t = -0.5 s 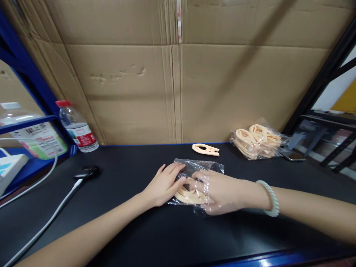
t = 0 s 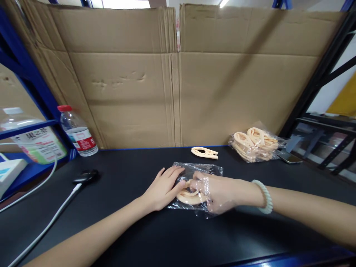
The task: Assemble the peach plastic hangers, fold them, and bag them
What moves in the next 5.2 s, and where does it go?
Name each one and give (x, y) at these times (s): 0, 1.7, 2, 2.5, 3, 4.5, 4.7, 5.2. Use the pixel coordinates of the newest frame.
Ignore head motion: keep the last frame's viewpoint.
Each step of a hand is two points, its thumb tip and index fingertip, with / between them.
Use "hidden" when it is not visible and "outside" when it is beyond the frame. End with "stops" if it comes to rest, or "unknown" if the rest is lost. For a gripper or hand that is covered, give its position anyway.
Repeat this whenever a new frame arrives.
clear plastic bag: (197, 187) (170, 175) (157, 161) (144, 158) stops
bunch of folded peach hangers: (193, 195) hidden (202, 149) (201, 149) (202, 146) (208, 146) stops
left hand: (184, 182)/(185, 171) (160, 173)/(164, 163) (149, 162)/(148, 158) (180, 179)/(184, 170) (173, 172)/(171, 169) (178, 169)/(171, 162) (182, 169)/(180, 167) (179, 166)/(181, 167)

